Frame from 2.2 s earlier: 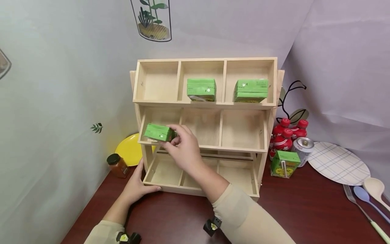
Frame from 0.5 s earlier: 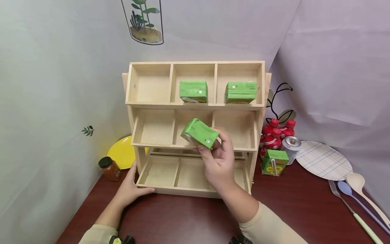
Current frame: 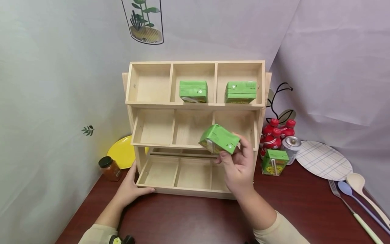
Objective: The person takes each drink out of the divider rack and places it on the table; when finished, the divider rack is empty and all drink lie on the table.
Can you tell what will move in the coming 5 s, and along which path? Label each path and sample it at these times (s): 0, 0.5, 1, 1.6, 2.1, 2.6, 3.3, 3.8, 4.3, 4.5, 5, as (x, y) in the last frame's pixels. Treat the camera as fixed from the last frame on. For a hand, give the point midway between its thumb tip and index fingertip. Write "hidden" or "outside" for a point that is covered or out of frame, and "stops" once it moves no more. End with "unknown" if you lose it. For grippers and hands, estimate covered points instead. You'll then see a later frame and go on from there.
green drink carton: (219, 140) (228, 147) (250, 152) (279, 153) (294, 154) (315, 150) (307, 158) (301, 164) stops
right hand: (224, 143) (235, 146) (259, 148) (288, 151) (306, 147) (324, 145) (315, 155) (308, 161) stops

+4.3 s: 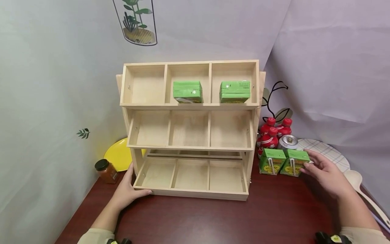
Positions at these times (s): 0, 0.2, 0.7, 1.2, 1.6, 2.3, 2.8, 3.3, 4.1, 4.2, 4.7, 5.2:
green drink carton: (235, 91) (235, 91) (235, 91) (235, 91) (235, 91) (235, 91) (235, 91) (235, 91) (238, 95) (240, 95) (250, 94) (262, 99)
right hand: (305, 159) (305, 158) (306, 157) (305, 156) (309, 149) (286, 121) (262, 96) (238, 90) (245, 93) (247, 93) (261, 91) (278, 95)

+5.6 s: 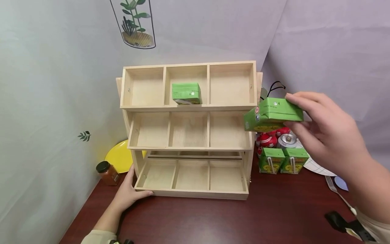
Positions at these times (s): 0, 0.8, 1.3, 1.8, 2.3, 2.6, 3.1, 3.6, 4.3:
green drink carton: (273, 115) (282, 154) (276, 173) (276, 180) (275, 178) (273, 179) (273, 180) (253, 185) (253, 185)
right hand: (289, 110) (290, 151) (283, 168) (282, 174) (281, 172) (281, 172) (279, 174) (273, 163) (254, 118)

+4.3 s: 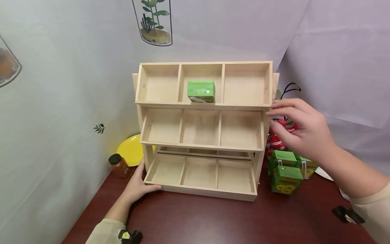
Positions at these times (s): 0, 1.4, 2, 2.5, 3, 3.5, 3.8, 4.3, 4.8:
green drink carton: (201, 91) (201, 91) (207, 98) (214, 99) (231, 115) (257, 137) (270, 146) (292, 156) (319, 155)
right hand: (270, 118) (203, 87) (212, 97) (222, 99) (241, 114) (272, 136) (288, 145) (310, 157) (339, 156)

